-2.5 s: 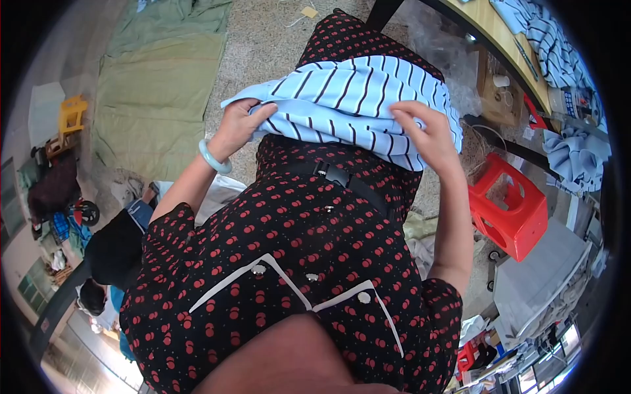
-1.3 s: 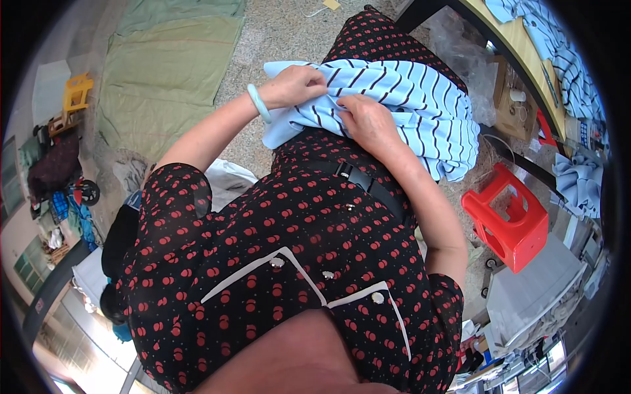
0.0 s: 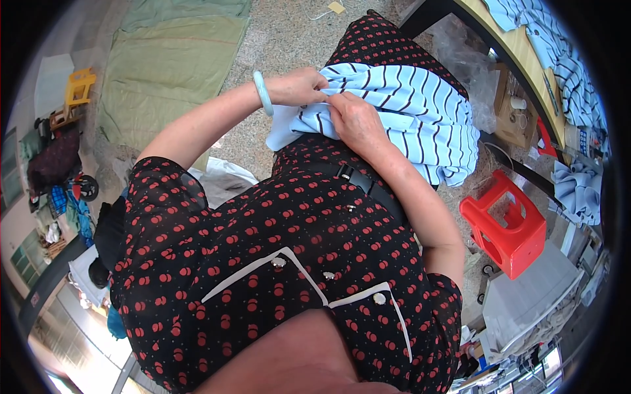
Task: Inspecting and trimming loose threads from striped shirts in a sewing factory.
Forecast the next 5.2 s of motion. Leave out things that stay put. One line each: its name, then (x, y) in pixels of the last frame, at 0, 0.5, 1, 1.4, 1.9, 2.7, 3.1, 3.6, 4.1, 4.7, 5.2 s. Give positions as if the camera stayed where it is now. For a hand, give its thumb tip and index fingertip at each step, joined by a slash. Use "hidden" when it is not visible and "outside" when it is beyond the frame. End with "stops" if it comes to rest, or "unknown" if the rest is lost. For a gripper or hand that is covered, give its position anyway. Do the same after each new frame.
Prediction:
left hand: (326, 101)/(320, 99) (329, 96)/(322, 105) (327, 103)/(320, 100) (324, 104)/(321, 98) (321, 100)/(320, 98) (337, 106)/(329, 99) (350, 109)/(345, 100) (357, 103)/(348, 102) (357, 104)/(348, 101) (359, 105)/(349, 108) (361, 108)/(350, 103)
right hand: (335, 108)/(332, 105) (337, 108)/(337, 104) (340, 105)/(337, 97) (340, 104)/(337, 100) (340, 104)/(337, 97) (363, 128)/(367, 123) (358, 123)/(361, 120) (364, 118)/(362, 113) (363, 118)/(360, 112) (366, 114)/(367, 108) (369, 111)/(368, 104)

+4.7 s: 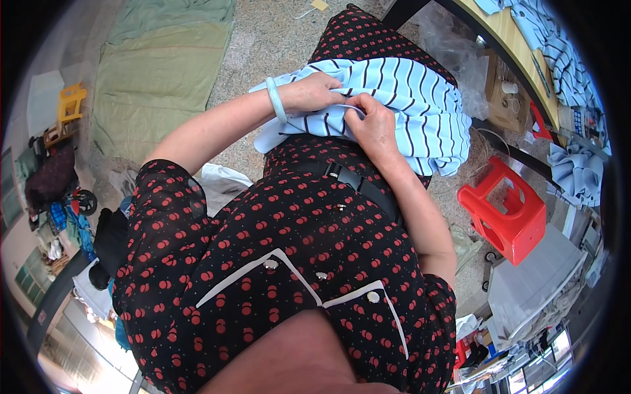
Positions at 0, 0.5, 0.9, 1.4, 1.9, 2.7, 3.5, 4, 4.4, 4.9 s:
left hand: (344, 101)/(334, 105) (346, 104)/(336, 100) (340, 104)/(333, 100) (334, 103)/(330, 101) (325, 116)/(315, 116) (352, 117)/(345, 107) (364, 107)/(362, 105) (367, 103)/(362, 105) (363, 112)/(352, 106) (356, 107)/(349, 103)
right hand: (352, 110)/(352, 103) (354, 106)/(353, 99) (353, 105)/(353, 103) (354, 108)/(351, 100) (341, 119)/(339, 116) (361, 129)/(361, 125) (372, 118)/(369, 111) (375, 112)/(377, 104) stops

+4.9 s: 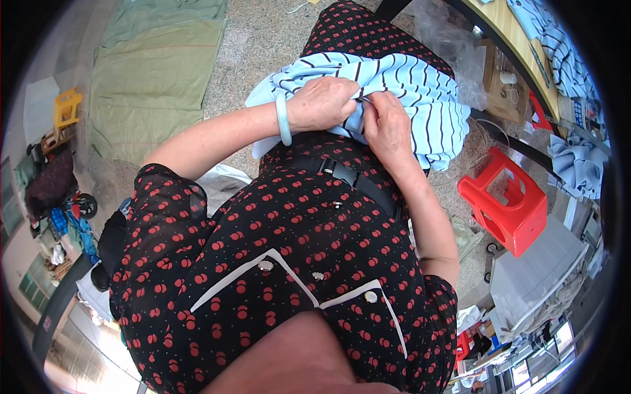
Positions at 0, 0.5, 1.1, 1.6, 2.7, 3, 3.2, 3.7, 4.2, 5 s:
light blue striped shirt: (380, 87) (377, 90) (376, 89) (372, 97) (389, 96) (392, 93) (396, 93) (396, 93) (393, 92) (386, 87)
left hand: (349, 100)/(343, 96) (341, 111)/(333, 108) (343, 104)/(332, 109) (343, 97)/(333, 102) (382, 123)/(378, 116) (387, 121)/(383, 114) (391, 121)/(386, 115) (391, 119)/(386, 115) (393, 113)/(384, 115) (384, 116)/(378, 109)
right hand: (370, 106)/(370, 101) (357, 117)/(355, 115) (359, 112)/(362, 104) (381, 121)/(382, 114) (395, 129)/(392, 122) (397, 127)/(394, 121) (398, 128)/(395, 121) (398, 130)/(396, 124) (401, 123)/(399, 116) (402, 119)/(396, 110)

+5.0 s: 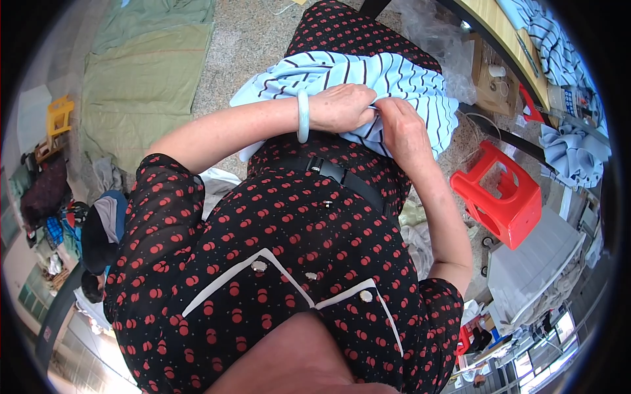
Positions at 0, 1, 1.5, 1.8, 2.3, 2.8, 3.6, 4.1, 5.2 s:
light blue striped shirt: (370, 84) (366, 82) (366, 83) (366, 83) (369, 88) (371, 99) (353, 69) hidden hidden
left hand: (369, 113)/(363, 106) (362, 104)/(356, 102) (360, 105)/(355, 104) (360, 104)/(356, 101) (363, 108)/(361, 109) (356, 108)/(357, 95) (319, 38)/(334, 41) unknown
right hand: (387, 115)/(381, 106) (381, 111)/(376, 94) (380, 107)/(375, 96) (379, 107)/(376, 97) (376, 113)/(375, 106) (397, 118)/(397, 104) (457, 84)/(447, 71) (513, 43)/(503, 38) unknown

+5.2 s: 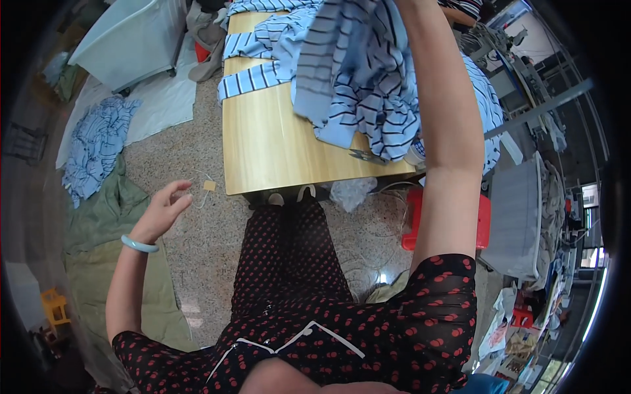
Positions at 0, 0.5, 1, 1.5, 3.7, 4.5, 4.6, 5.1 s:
light blue striped shirt: (357, 79) (321, 112) (314, 110) (320, 96) (280, 291) (284, 311) (269, 318) (267, 333)
left hand: (192, 198)/(193, 187) (212, 142)/(238, 143) (231, 157)/(221, 153) (192, 96)/(186, 99) (231, 309)/(241, 290) (249, 323)/(244, 308) (249, 320)/(246, 304) (262, 319)/(261, 302)
right hand: outside (247, 177)/(245, 169) (378, 77)/(389, 59) (387, 4)/(387, 3) (353, 297)/(352, 285) (230, 363)/(225, 357) (228, 391)/(223, 385) outside

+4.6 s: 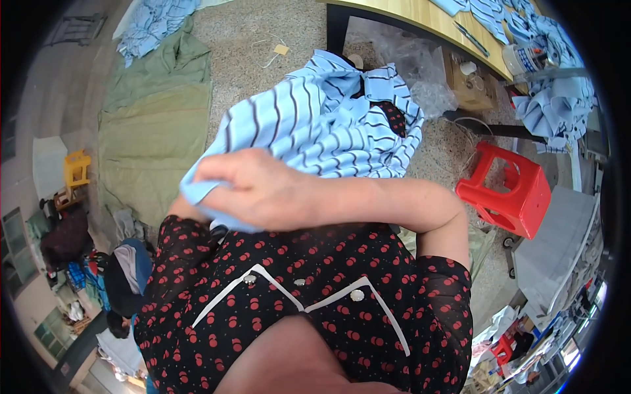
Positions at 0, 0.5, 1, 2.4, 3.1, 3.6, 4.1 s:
light blue striped shirt: (311, 133) (305, 143) (317, 143) (342, 99) (264, 41) (169, 35) (130, 74)
left hand: (280, 147)/(283, 127) (298, 147)/(305, 126) (318, 132)/(329, 113) (313, 95)/(331, 79) unknown
right hand: (195, 196)/(196, 193) (179, 290)/(172, 278) (180, 281)/(173, 268) (422, 49)/(421, 53) (305, 14)/outside outside (303, 65)/(298, 67)

